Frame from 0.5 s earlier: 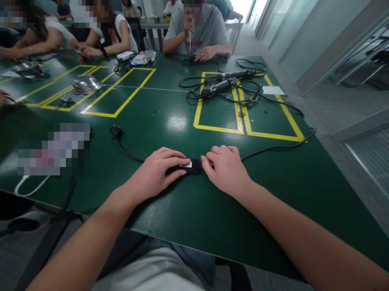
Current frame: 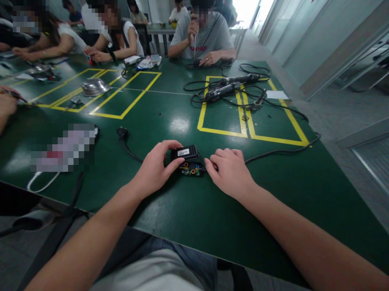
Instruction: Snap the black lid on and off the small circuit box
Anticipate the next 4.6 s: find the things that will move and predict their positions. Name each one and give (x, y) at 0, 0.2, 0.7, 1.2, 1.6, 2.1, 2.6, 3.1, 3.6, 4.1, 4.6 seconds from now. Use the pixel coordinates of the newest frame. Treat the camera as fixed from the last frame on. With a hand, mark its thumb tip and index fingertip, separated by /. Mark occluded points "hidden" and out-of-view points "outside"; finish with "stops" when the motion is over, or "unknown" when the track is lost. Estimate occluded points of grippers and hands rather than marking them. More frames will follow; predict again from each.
black plastic lid with white label: (185, 153) (179, 152) (179, 154) (179, 154) (174, 153) (190, 169) (191, 168) (191, 168) (181, 154) stops
left hand: (180, 158)/(180, 147) (176, 157)/(177, 156) (176, 156)/(165, 168) (175, 155)/(167, 163) (175, 157)/(177, 153) (187, 173)/(194, 166) (189, 173)/(197, 167) (190, 173)/(196, 167) (174, 157)/(177, 160) (176, 157)/(167, 166) (177, 157)/(167, 167)

